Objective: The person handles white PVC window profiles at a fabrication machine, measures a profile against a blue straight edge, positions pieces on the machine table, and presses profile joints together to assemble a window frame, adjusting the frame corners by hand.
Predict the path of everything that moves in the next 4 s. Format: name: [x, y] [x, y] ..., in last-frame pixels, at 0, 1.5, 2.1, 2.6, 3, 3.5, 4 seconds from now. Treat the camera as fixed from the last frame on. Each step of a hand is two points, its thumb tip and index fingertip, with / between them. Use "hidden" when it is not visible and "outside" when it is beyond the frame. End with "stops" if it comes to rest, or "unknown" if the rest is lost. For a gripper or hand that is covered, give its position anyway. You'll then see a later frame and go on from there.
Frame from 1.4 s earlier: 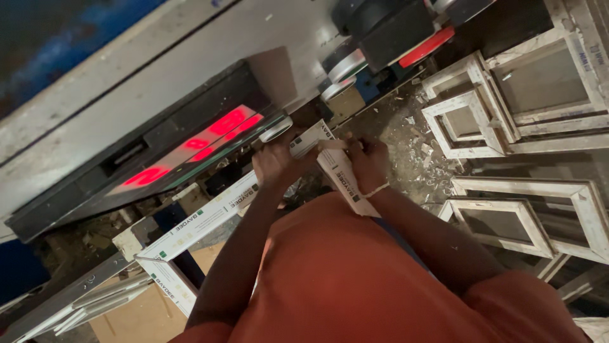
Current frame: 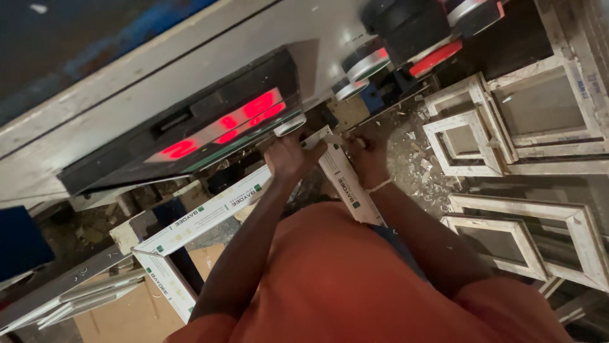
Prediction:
small scraper knife with cream handle: [337, 139] [353, 124] [355, 135] [337, 156] [330, 159] [329, 159] [340, 161]
left hand: [324, 142]/[308, 133] [316, 140]/[313, 136] [318, 148]/[312, 140] [311, 150]/[314, 141] [315, 153]/[311, 140] [322, 166]/[314, 139] [322, 164]/[315, 141]
right hand: [346, 135]/[346, 138] [367, 130]/[359, 134] [369, 140]/[368, 132] [348, 161]/[344, 148] [343, 166]/[336, 152] [341, 165]/[337, 150] [340, 168]/[341, 152]

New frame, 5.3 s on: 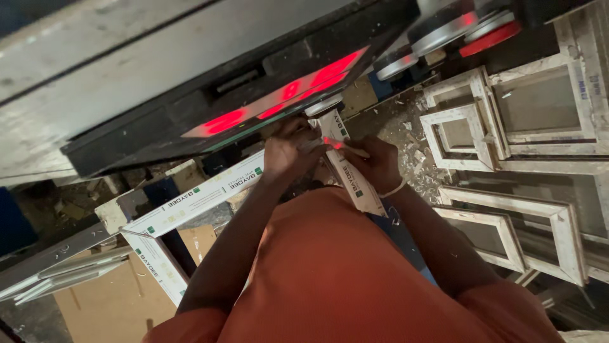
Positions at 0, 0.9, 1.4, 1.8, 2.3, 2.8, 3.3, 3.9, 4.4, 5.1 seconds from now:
small scraper knife with cream handle: [350, 149] [353, 141] [354, 145] [355, 144] [355, 144] [356, 143] [355, 142] [356, 132] [349, 125] [344, 125]
left hand: [326, 147]/[317, 133] [330, 141]/[314, 133] [329, 145]/[313, 133] [331, 146]/[314, 133] [331, 145]/[316, 134] [332, 143]/[315, 134] [333, 139]/[313, 133] [337, 142]/[308, 117] [335, 128]/[313, 118] [332, 128]/[310, 118]
right hand: [345, 151]/[348, 140] [346, 142]/[351, 131] [347, 148]/[350, 137] [347, 149]/[352, 137] [347, 148]/[351, 138] [347, 146]/[352, 137] [346, 142]/[351, 132] [348, 135]/[352, 124] [343, 128]/[349, 128] [342, 125]/[347, 129]

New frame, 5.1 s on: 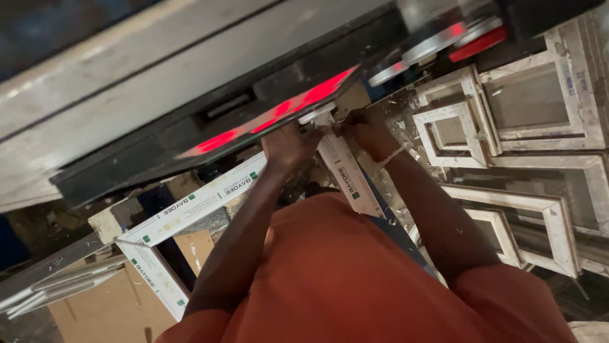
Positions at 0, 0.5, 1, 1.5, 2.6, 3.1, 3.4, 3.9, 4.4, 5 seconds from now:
small scraper knife with cream handle: [338, 127] [338, 118] [339, 110] [336, 126] [341, 135] [331, 137] [331, 138] [331, 145] [329, 146] [327, 137]
left hand: [326, 130]/[304, 121] [321, 123]/[301, 117] [315, 118]/[296, 118] [324, 124]/[304, 122] [310, 131]/[310, 117] [305, 126]/[304, 116] [307, 124]/[303, 116] stops
right hand: [336, 127]/[341, 131] [337, 125]/[343, 131] [346, 110]/[350, 116] [336, 125]/[341, 130] [349, 134]/[348, 130] [344, 139]/[342, 132] [345, 142]/[341, 137] [346, 141]/[339, 138] [341, 142]/[343, 140] [338, 137]/[336, 133]

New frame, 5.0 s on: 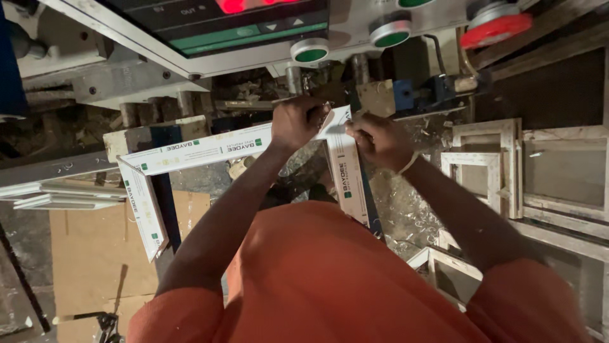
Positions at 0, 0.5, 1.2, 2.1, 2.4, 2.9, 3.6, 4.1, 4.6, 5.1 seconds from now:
small scraper knife with cream handle: [341, 129] [342, 125] [342, 133] [348, 129] [348, 124] [349, 121] [399, 91] [270, 123] [155, 151] [156, 162]
left hand: [327, 108]/[323, 104] [326, 108]/[324, 104] [326, 107]/[326, 102] [341, 129]/[335, 104] [339, 130]/[335, 103] [341, 126]/[334, 102] [341, 110]/[333, 100] [181, 173]/[159, 165] [149, 181]/[101, 174] [144, 179]/[111, 174]
right hand: [351, 132]/[351, 128] [351, 130]/[354, 127] [358, 131]/[355, 127] [352, 128]/[363, 128] [353, 124]/[356, 124] [353, 123]/[356, 121] [392, 91]/[400, 94] [324, 123]/[324, 113] [156, 158]/[146, 147] [159, 160]/[152, 155]

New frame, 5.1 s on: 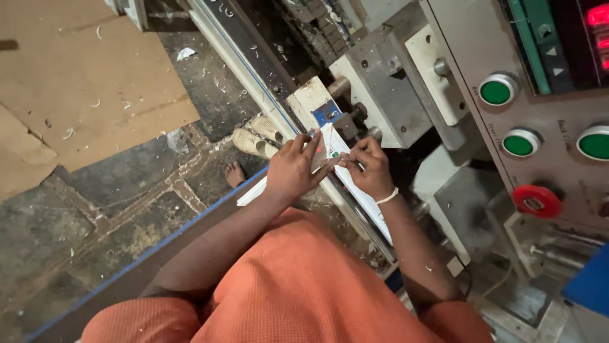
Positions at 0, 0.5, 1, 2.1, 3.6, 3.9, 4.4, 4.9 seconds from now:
small scraper knife with cream handle: [338, 161] [337, 163] [338, 160] [340, 157] [350, 152] [348, 155] [344, 156] [341, 154]
left hand: [330, 167]/[317, 132] [328, 167]/[317, 133] [326, 166]/[317, 134] [325, 164]/[318, 134] [324, 157]/[318, 132] [323, 151]/[316, 132] [325, 155]/[317, 133] [319, 152]/[315, 132]

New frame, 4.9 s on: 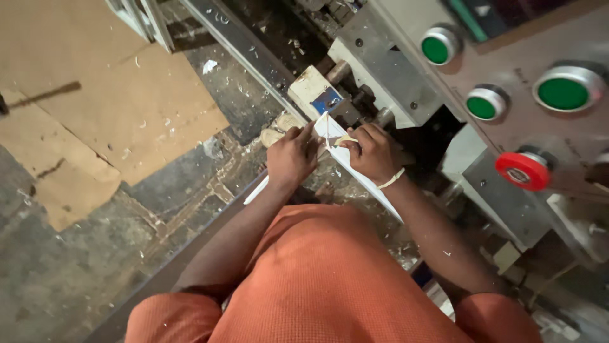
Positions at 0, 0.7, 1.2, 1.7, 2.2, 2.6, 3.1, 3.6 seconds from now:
small scraper knife with cream handle: [342, 140] [344, 134] [337, 131] [338, 128] [338, 119] [343, 123] [343, 136] [342, 135]
left hand: [319, 141]/[313, 121] [321, 136]/[313, 121] [320, 127]/[308, 125] [320, 120]/[314, 119] [319, 108]/[309, 120] [309, 104]/[313, 111] [330, 145]/[318, 107] [329, 147]/[316, 109]
right hand: [345, 140]/[351, 134] [340, 144]/[347, 130] [339, 135]/[348, 134] [341, 133]/[346, 130] [338, 121]/[345, 121] [352, 124]/[353, 116] [349, 141]/[351, 130] [347, 140]/[350, 130]

